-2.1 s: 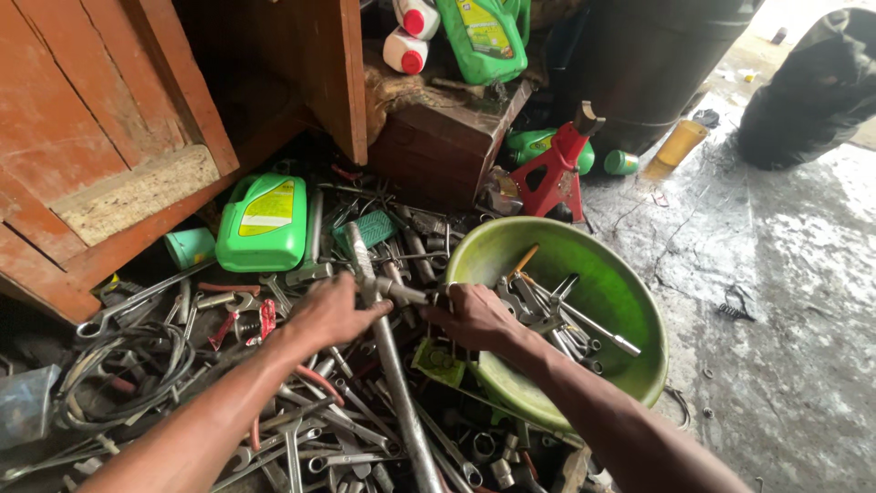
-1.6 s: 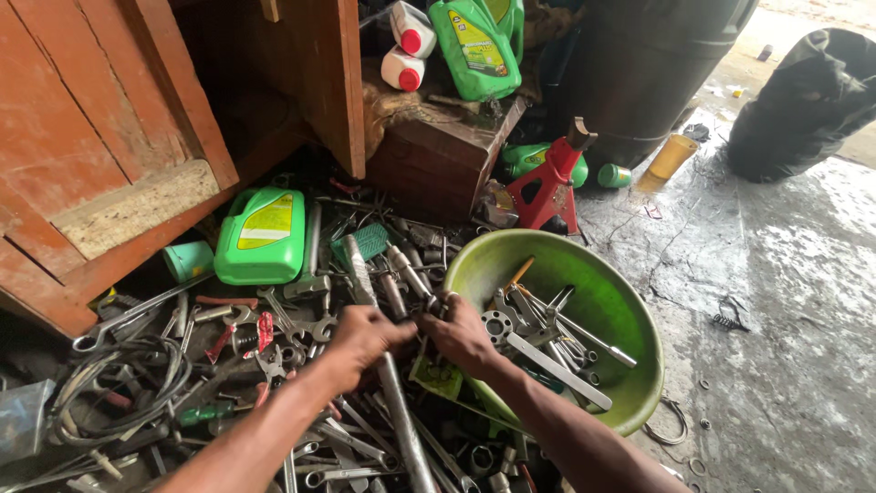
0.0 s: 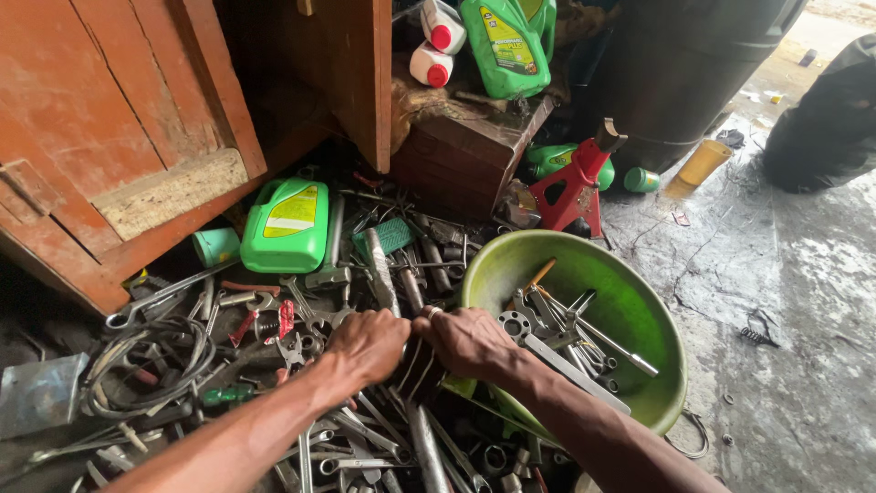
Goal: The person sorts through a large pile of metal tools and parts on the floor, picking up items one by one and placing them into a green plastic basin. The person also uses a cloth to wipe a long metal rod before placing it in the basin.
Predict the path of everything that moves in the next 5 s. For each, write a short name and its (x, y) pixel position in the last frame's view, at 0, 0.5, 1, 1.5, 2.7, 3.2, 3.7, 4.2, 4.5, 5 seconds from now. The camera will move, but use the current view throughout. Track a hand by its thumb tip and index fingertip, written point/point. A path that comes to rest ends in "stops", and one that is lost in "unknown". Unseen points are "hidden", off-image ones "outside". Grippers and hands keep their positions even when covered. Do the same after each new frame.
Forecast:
short steel socket extension: hidden (403, 337) (383, 332) (400, 330) (398, 319) (403, 323) (401, 315) (411, 342) (414, 309) (539, 393)
black cloth with white stripes: (418, 367) (459, 322) (430, 339) (454, 368) (442, 365) (442, 332) (455, 298) (448, 342) (487, 323) (569, 286)
left hand: (393, 326)/(382, 341) (382, 329)/(362, 341) (337, 341)/(354, 345) (359, 316)/(368, 330) (357, 310)/(355, 329) (374, 359)/(375, 355) (410, 369)/(393, 357) (420, 389)/(398, 381) (433, 329)/(417, 324) (445, 295)/(445, 302)
right hand: (417, 326)/(437, 338) (474, 294)/(480, 297) (423, 326)/(403, 312) (446, 314)/(447, 305) (436, 300)/(426, 297) (455, 288)/(445, 271) (487, 276)/(472, 280) (446, 322)/(428, 321) (497, 310)/(491, 309) (575, 252)/(589, 253)

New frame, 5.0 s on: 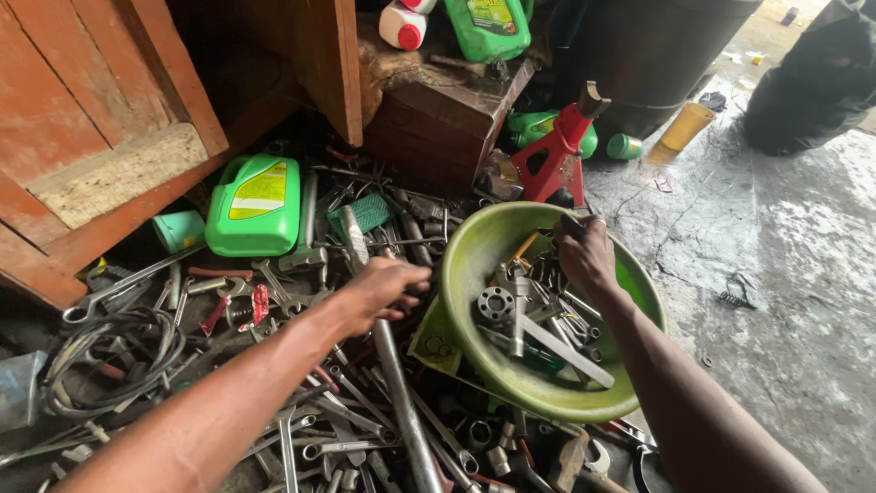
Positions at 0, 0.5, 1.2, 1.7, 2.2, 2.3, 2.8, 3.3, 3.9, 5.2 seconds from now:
black cloth with white stripes: (553, 260) (502, 260) (466, 241) (466, 210) (472, 152) (477, 145) (481, 80) (390, 23) (387, 20) outside
long metal rod: (389, 359) (389, 359) (387, 269) (357, 237) hidden hidden hidden hidden hidden (263, 67)
left hand: (425, 275)/(425, 282) (347, 281)/(347, 289) (371, 262)/(351, 268) (351, 232)/(334, 233) (410, 150)/(386, 129) (421, 154)/(406, 138) (424, 165)/(411, 114) (409, 145)/(397, 116) (426, 181)/(431, 145) (433, 144)/(425, 151)
right hand: (559, 225)/(573, 225) (507, 227)/(503, 232) (457, 214)/(457, 219) (487, 169)/(478, 189) (481, 40)/(482, 76) (484, 14)/(486, 54) outside (358, 41)/(399, 14) (331, 11)/outside outside

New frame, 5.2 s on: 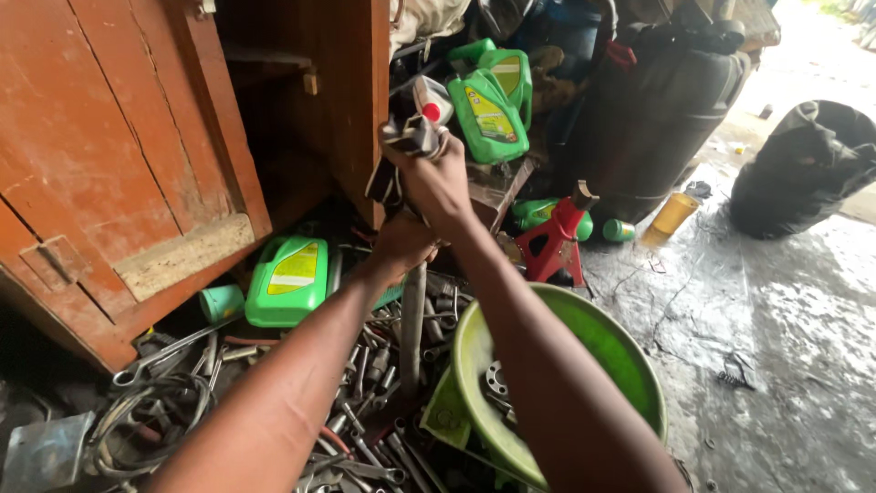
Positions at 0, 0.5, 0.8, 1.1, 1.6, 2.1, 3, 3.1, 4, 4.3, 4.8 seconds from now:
black cloth with white stripes: (405, 151) (454, 206) (436, 140) (462, 197) (423, 191) (429, 170) (421, 191) (405, 192) (423, 256) (414, 239) (402, 238)
long metal rod: (413, 285) (424, 304) (420, 297) (430, 281) (396, 298) (417, 287) (414, 300) (403, 299) (403, 304) (414, 296) (403, 305)
left hand: (451, 241)/(444, 245) (467, 264)/(466, 250) (460, 240)/(450, 237) (463, 256)/(462, 240) (423, 237)/(416, 227) (408, 170)/(421, 184) (307, 147)/(385, 182) (351, 136)/(422, 173) (424, 151)/(430, 167) (443, 161)/(447, 185) (427, 150)/(432, 174)
right hand: (390, 135)/(401, 132) (427, 132)/(424, 158) (442, 133)/(432, 139) (448, 137)/(434, 151) (437, 147)/(413, 177) (412, 173)/(429, 142) (383, 197)/(399, 194) (378, 199)/(405, 183) (423, 218)/(412, 195) (394, 229)/(394, 207) (374, 256)/(382, 256)

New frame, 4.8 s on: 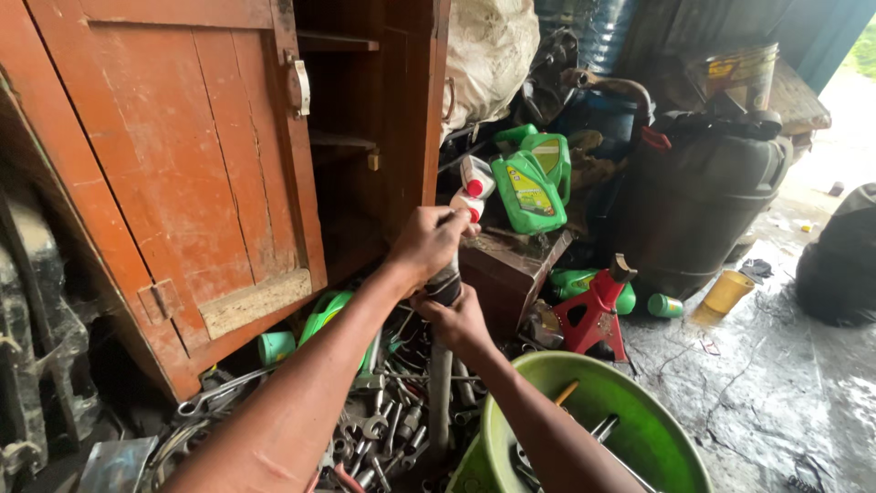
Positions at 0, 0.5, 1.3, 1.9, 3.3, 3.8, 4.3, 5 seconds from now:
black cloth with white stripes: (443, 289) (431, 303) (425, 285) (430, 299) (431, 299) (429, 328) (428, 281) (418, 299)
long metal rod: (441, 349) (447, 341) (430, 336) (428, 331) (437, 336) (435, 318) (429, 330) (423, 335)
left hand: (469, 214)/(472, 235) (474, 212)/(482, 230) (444, 214)/(455, 229) (425, 199)/(432, 220) (460, 198)/(467, 215) (456, 196)/(458, 213) (453, 205)/(454, 215) (447, 199)/(443, 216)
right hand: (418, 303)/(425, 303) (429, 264)/(436, 259) (405, 289)/(416, 289) (424, 310)/(413, 292) (428, 276)/(428, 262) (411, 340)/(418, 323) (410, 298)/(407, 288) (403, 317)/(401, 303)

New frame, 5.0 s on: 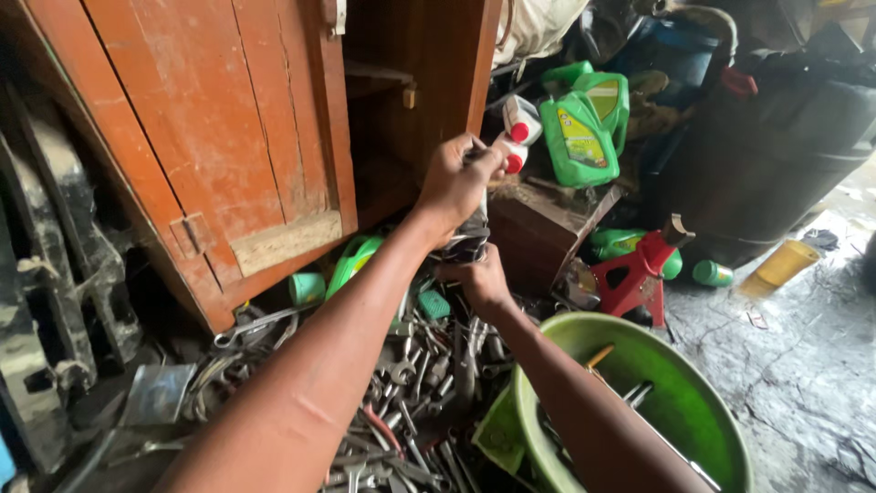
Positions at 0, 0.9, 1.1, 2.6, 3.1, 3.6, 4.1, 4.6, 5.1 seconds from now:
black cloth with white stripes: (463, 249) (390, 261) (428, 294) (546, 287) (506, 287) (459, 283) (527, 287) (504, 309) (526, 309)
long metal rod: (465, 288) (403, 279) (418, 283) (436, 249) (409, 264) (397, 247) (379, 249) (377, 249) (388, 245)
left hand: (508, 140)/(500, 160) (378, 148)/(370, 152) (352, 158)/(342, 163) (305, 164)/(302, 172) (341, 209)/(338, 228) (352, 190)/(342, 207) (315, 199)/(306, 214) (327, 191)/(317, 207) (346, 193)/(335, 204)
right hand: (445, 266)/(444, 252) (372, 294)/(384, 287) (422, 330)/(432, 320) (572, 304)/(577, 281) (535, 296)/(533, 277) (475, 320)/(500, 312) (554, 311)/(570, 250) (526, 329)/(529, 313) (553, 325)/(561, 320)

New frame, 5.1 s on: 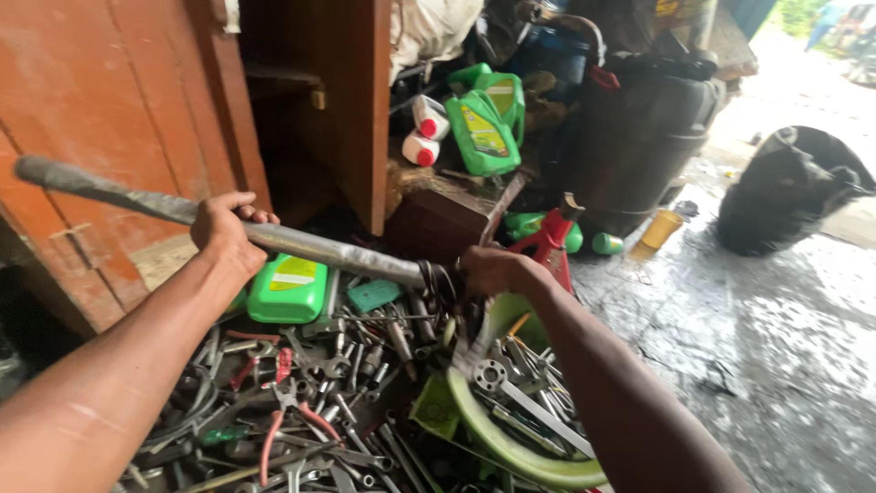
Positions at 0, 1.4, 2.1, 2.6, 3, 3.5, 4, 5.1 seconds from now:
black cloth with white stripes: (443, 288) (587, 317) (546, 322) (457, 282) (483, 287) (501, 300) (501, 297) (469, 248)
long metal rod: (301, 244) (619, 346) (519, 328) stops
stepped steel tube socket wrench: (401, 342) (401, 342) (401, 342) (401, 342) (401, 342) (417, 344) (402, 324) (400, 257)
left hand: (249, 196)/(238, 208) (429, 297)/(427, 304) (368, 359)/(356, 351) (352, 342)/(348, 334) (405, 341)/(404, 335) (428, 347)/(405, 337) (407, 331)/(397, 329) (387, 240)/(395, 225)
right hand: (468, 298)/(475, 292) (582, 313)/(590, 329) (541, 317)/(550, 309) (474, 275)/(473, 280) (495, 268)/(486, 269) (514, 274)/(503, 276) (512, 274)/(502, 277) (492, 208)/(478, 215)

